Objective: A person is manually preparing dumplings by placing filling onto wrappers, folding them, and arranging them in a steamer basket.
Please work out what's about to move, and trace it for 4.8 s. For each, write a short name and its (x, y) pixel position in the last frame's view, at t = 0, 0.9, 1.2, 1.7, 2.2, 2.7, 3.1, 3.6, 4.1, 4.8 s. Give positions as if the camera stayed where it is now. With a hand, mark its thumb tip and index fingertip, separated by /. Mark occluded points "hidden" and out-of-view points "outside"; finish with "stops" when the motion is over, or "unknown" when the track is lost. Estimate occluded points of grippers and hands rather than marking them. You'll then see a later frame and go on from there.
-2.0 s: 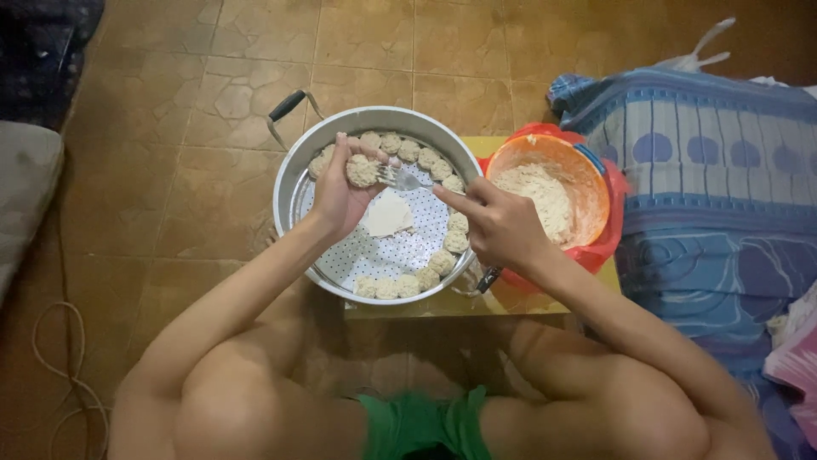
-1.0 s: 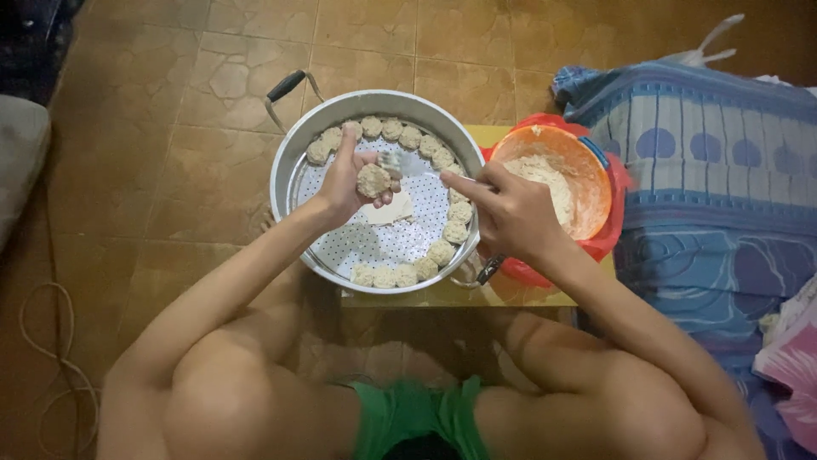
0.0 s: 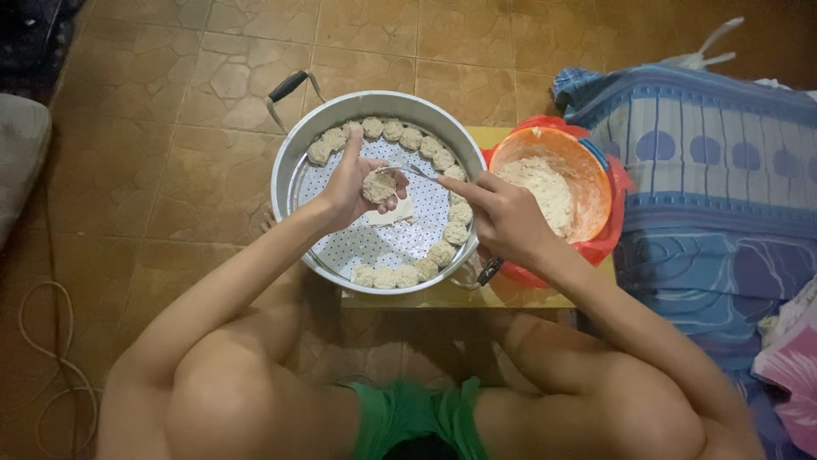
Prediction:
round pale dumpling: (379, 187) (378, 186) (377, 185) (377, 185) (371, 168) (372, 156) (364, 152) (369, 150) (363, 164) (367, 168)
left hand: (351, 128)/(406, 181) (349, 128)/(404, 178) (348, 127)/(404, 177) (347, 126)/(403, 177) (336, 118)/(394, 148) (338, 112)/(381, 133) (334, 114)/(373, 129) (350, 115)/(385, 125) (340, 116)/(377, 153) (338, 119)/(378, 158)

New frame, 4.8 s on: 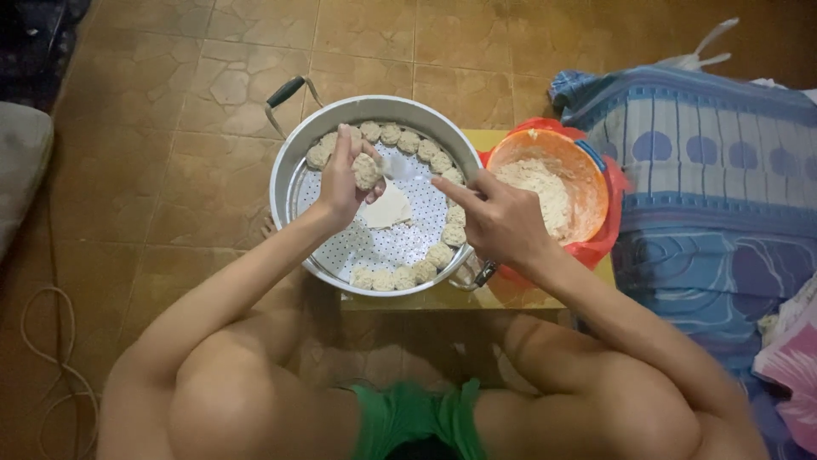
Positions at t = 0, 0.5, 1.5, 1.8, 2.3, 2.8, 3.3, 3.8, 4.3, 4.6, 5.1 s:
round pale dumpling: (365, 171) (364, 173) (372, 177) (373, 178) (365, 164) (369, 151) (364, 155) (367, 153) (368, 160) stops
left hand: (335, 123)/(376, 161) (337, 126)/(380, 163) (347, 124)/(390, 163) (347, 127)/(389, 168) (332, 122)/(377, 150) (348, 123)/(370, 136) (345, 129)/(366, 129) (349, 127)/(373, 130) (351, 131)/(380, 142) stops

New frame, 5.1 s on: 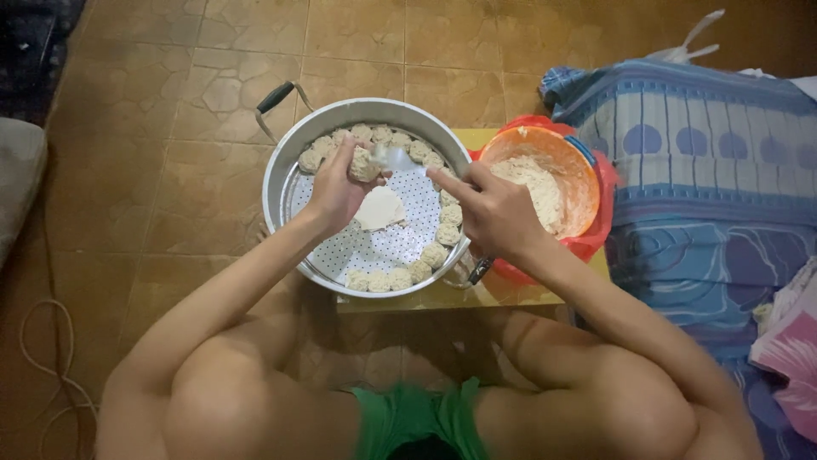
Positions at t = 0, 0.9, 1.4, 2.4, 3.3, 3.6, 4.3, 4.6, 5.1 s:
metal fork: (407, 162) (409, 170) (406, 183) (396, 178) (404, 174) (405, 168) (405, 178) stops
round pale dumpling: (364, 165) (373, 179) (359, 163) (348, 163) (354, 169) (354, 169) (355, 178) stops
left hand: (348, 133)/(371, 149) (343, 139)/(388, 163) (327, 128)/(363, 143) (316, 128)/(353, 141) (325, 132)/(365, 148) (324, 130)/(367, 150) (327, 134)/(372, 164) (325, 133)/(368, 163) (326, 131)/(374, 161)
right hand: (465, 189)/(429, 170) (462, 194)/(427, 176) (459, 198)/(427, 183) (451, 201)/(413, 182) (461, 198)/(422, 182) (461, 194)/(423, 174) (463, 195)/(424, 182) stops

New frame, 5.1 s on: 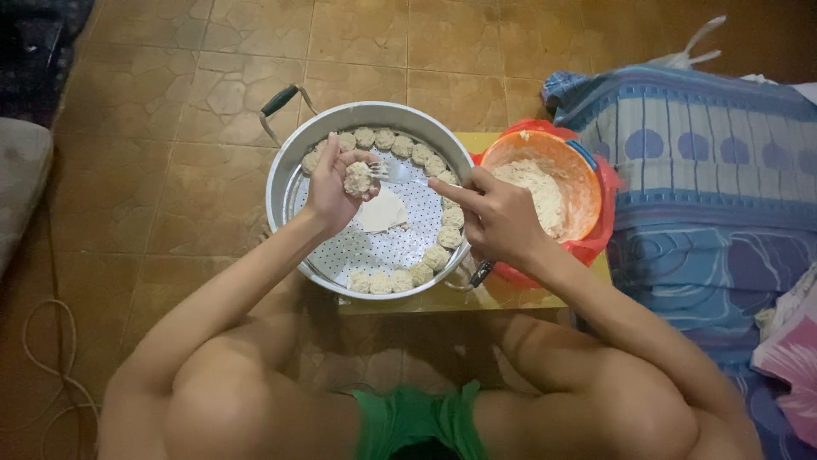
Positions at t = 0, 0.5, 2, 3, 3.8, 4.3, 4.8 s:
metal fork: (410, 178) (410, 180) (412, 174) (404, 177) (414, 161) (401, 172) (402, 174)
round pale dumpling: (357, 178) (356, 176) (360, 158) (349, 158) (352, 151) stops
left hand: (328, 131)/(376, 161) (325, 128)/(378, 157) (339, 133)/(352, 136) (330, 125)/(353, 141) (327, 130)/(350, 126) stops

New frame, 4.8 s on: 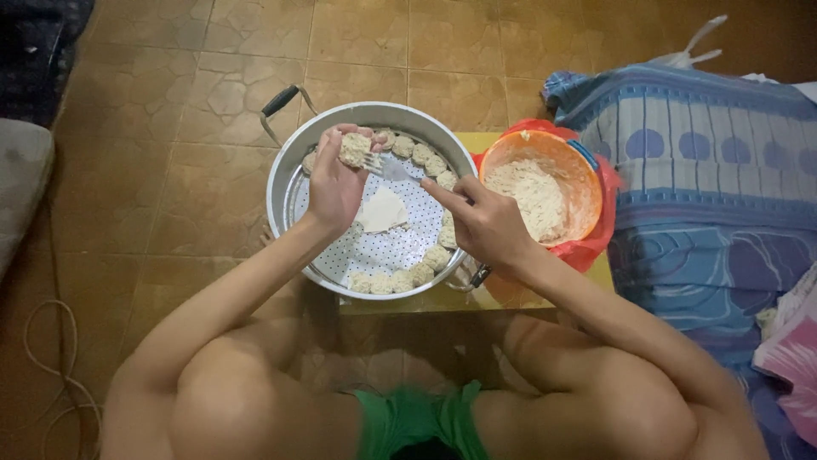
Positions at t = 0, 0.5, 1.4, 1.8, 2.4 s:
metal fork: (402, 174) (419, 160) (421, 168) stops
round pale dumpling: (355, 149) (344, 158) (312, 194) (311, 189) (310, 183)
left hand: (333, 130)/(352, 126) (341, 132)/(348, 134) (300, 170)/(305, 158) (312, 187)/(314, 175) (303, 186)/(301, 160)
right hand: (458, 198)/(420, 182) (468, 194)/(439, 168) (469, 198)/(441, 177) stops

